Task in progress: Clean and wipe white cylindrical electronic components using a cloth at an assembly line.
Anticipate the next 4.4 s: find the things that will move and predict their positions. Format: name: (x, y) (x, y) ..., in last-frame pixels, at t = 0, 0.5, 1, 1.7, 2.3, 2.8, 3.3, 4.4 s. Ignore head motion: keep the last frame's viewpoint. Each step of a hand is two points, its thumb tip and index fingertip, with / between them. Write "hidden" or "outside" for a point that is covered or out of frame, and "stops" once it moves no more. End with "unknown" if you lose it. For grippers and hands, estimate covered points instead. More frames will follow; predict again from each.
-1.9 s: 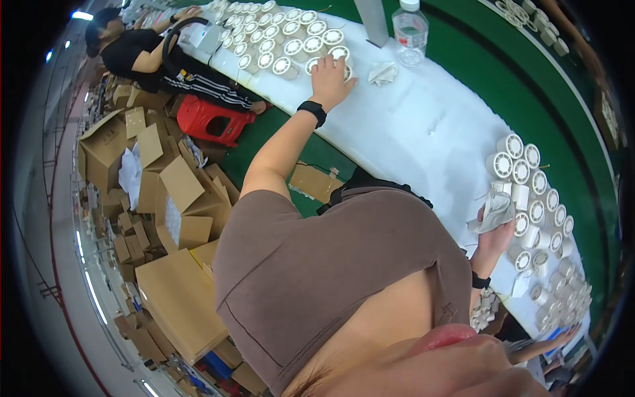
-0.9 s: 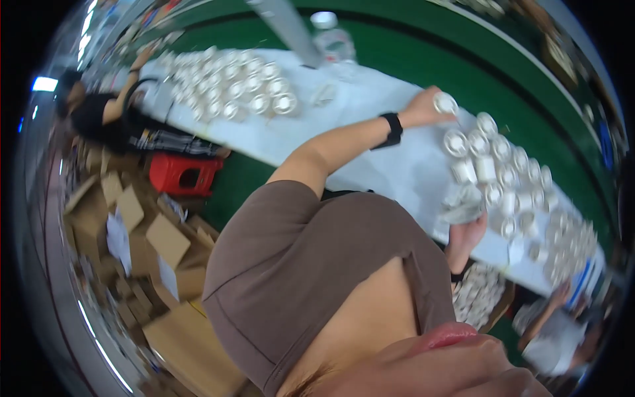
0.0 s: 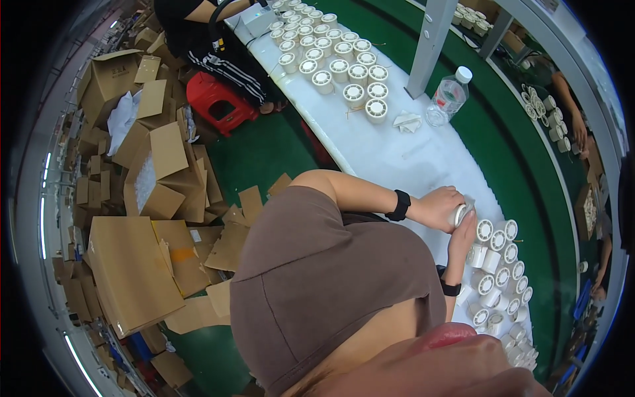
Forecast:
light grey wiping cloth: (467, 206) (473, 209) (480, 213) (497, 215) (459, 255) (492, 247) (482, 239) (469, 260)
white cylindrical component with wire: (458, 214) (460, 228) (468, 211) (474, 212) (481, 234) (487, 217) (475, 228) (432, 140)
left hand: (453, 224)/(461, 209) (451, 239)/(462, 217) (473, 207)/(470, 205) (475, 188)/(474, 218) (477, 215)/(479, 215) (489, 194)/(480, 216) (465, 230)/(481, 198) (447, 181)/(455, 167)
right hand: (462, 214)/(469, 203) (475, 219)/(462, 218) (489, 225)/(495, 212) (504, 233)/(510, 213) (483, 238)/(476, 229) (504, 254)/(504, 239) (501, 232)/(488, 218) (493, 266)/(490, 241)

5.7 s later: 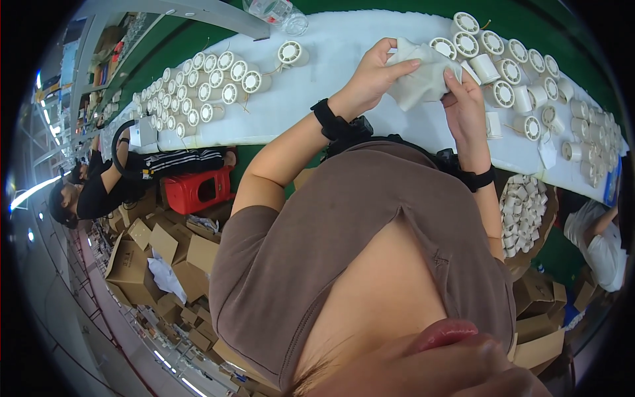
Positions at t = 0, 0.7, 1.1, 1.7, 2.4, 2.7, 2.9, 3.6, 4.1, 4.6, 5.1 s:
light grey wiping cloth: (421, 75) (472, 108) (430, 59) (466, 69) (433, 64) (464, 67) (427, 42) (430, 58) (421, 70) (443, 94) (417, 82)
white cylindrical component with wire: (443, 50) (439, 52) (413, 67) (403, 68) (413, 75) (404, 51) (408, 60) (409, 79) (404, 71) (352, 37) (325, 47)
left hand: (413, 55)/(413, 49) (443, 70)/(435, 38) (428, 91)/(417, 62) (404, 64)/(401, 47) (404, 63)/(400, 59) (374, 36)/(403, 51) (384, 43)/(412, 65) (397, 51)/(407, 61) (405, 76)/(400, 36) (350, 34)/(334, 15) (395, 51)/(394, 46)
right hand: (448, 73)/(436, 60) (495, 95)/(487, 84) (438, 77)/(438, 66) (484, 67)/(464, 55) (434, 68)/(421, 54) (473, 62)/(455, 41) (450, 60)/(438, 37) (435, 74)/(424, 65) (458, 77)/(434, 73) (465, 67)/(427, 72) (440, 62)/(409, 58)

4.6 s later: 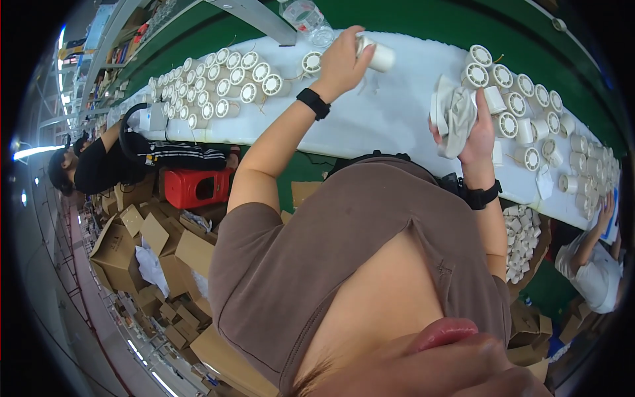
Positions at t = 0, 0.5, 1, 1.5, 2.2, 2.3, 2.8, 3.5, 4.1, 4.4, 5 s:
light grey wiping cloth: (453, 116) (430, 105) (433, 98) (399, 98) (396, 98) (393, 99) (393, 78) (374, 89) (370, 89) (377, 88) (375, 81)
white cylindrical component with wire: (376, 56) (348, 62) stops
left hand: (374, 53)/(362, 33) (414, 74)/(412, 69) (415, 82)/(426, 86) (393, 79)/(401, 90) (382, 85)/(391, 92) (375, 77)/(385, 87) (360, 58)/(370, 73) (375, 67)/(389, 77) (371, 78)/(382, 79) (370, 69)/(375, 75) (376, 72)/(375, 54)
right hand: (475, 94)/(441, 95) (453, 87)/(426, 81) (466, 92)/(449, 90) (453, 96)/(432, 94) (419, 95)/(409, 90) (421, 97)/(411, 94) (442, 77)/(429, 71) (394, 71)/(390, 66) (418, 65)/(412, 66) (411, 90)/(400, 95) (398, 97)/(400, 81)

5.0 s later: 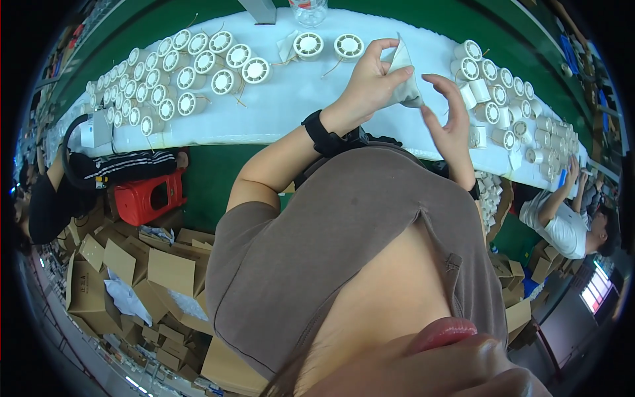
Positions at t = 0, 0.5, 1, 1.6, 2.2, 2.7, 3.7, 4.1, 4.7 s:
light grey wiping cloth: (405, 77) (419, 107) (427, 93) (417, 92) (319, 65) (303, 49) (338, 44) (335, 41) (311, 61)
clear plastic bottle with white cap: (309, 10) (309, 10) (309, 10) (309, 10) (309, 10) outside outside outside outside
left hand: (411, 70)/(404, 49) (422, 87)/(421, 64) (409, 97)/(407, 90) (406, 91)/(406, 83) (306, 51)/(317, 45) (269, 41)/(295, 29) (302, 23)/(331, 17) (298, 25)/(327, 18) (288, 58)/(307, 48)
right hand: (428, 97)/(431, 82) (425, 102)/(423, 91) (426, 92)/(427, 86) (423, 80)/(421, 73) (332, 6)/outside (337, 2)/outside outside (392, 9)/outside (303, 8)/outside

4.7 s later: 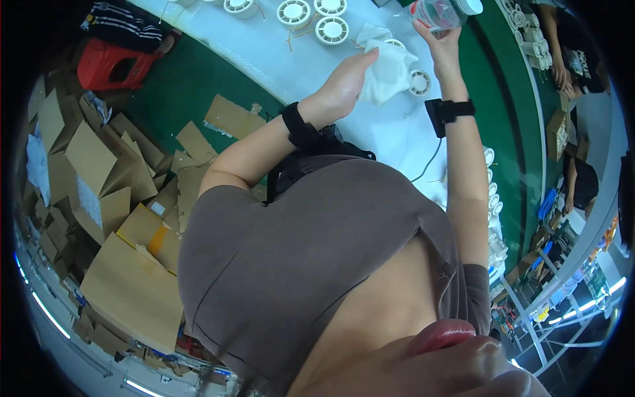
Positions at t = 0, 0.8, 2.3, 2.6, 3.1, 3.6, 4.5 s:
light grey wiping cloth: (387, 71) (459, 192) (465, 199) (455, 207) (462, 191) (490, 226) (451, 239)
clear plastic bottle with white cap: (437, 13) (448, 35) stops
white cylindrical component with wire: hidden hidden (463, 207) (476, 209) (473, 227) (466, 215) (488, 263)
left hand: (375, 52)/(392, 58) (457, 128)/(453, 143) (466, 154)/(465, 179) (477, 165)/(468, 175) (466, 186)/(475, 172) (466, 168)/(464, 163) (458, 243)/(493, 210)
right hand: (420, 25)/(445, 10) (473, 205)/(472, 190) (456, 211)/(467, 205) (452, 211)/(460, 201) (464, 204)/(470, 189) (492, 235)/(495, 218) (470, 232)/(470, 216)

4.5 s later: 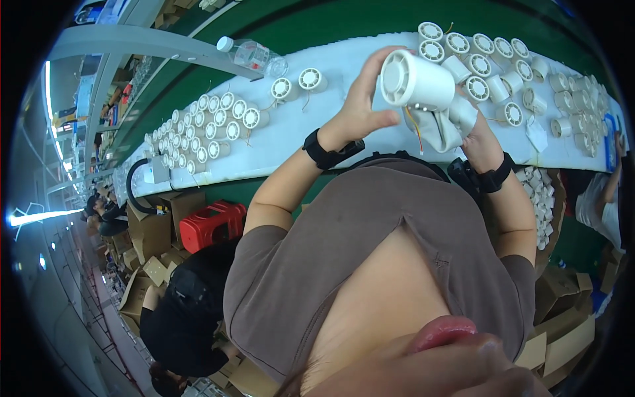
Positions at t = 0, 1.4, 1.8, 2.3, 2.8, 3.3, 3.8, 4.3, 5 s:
light grey wiping cloth: (443, 125) (452, 101) (457, 108) (465, 111) (476, 113) (418, 70) (440, 87) (433, 96) (431, 92)
white cylindrical component with wire: (417, 81) (297, 56) (295, 63) (292, 67) stops
white cylindrical component with wire: (431, 52) (431, 52) (431, 52) (431, 52) (429, 52) (410, 76) (409, 77) (407, 84) (409, 84)
left hand: (408, 118)/(399, 50) (327, 59)/(298, 45) (311, 58)/(285, 58) (360, 51)/(336, 33) (439, 68)/(422, 47) (423, 94)/(413, 63) (423, 99)/(403, 66) (419, 104)/(409, 73) (428, 109)/(412, 73)
right hand: (444, 93)/(424, 83) (475, 96)/(465, 91) (482, 101)/(473, 98) (493, 104)/(481, 96) (504, 112)/(495, 101) (427, 84)/(412, 64) (447, 84)/(436, 74) (452, 79)/(434, 70) (437, 72)/(424, 63)

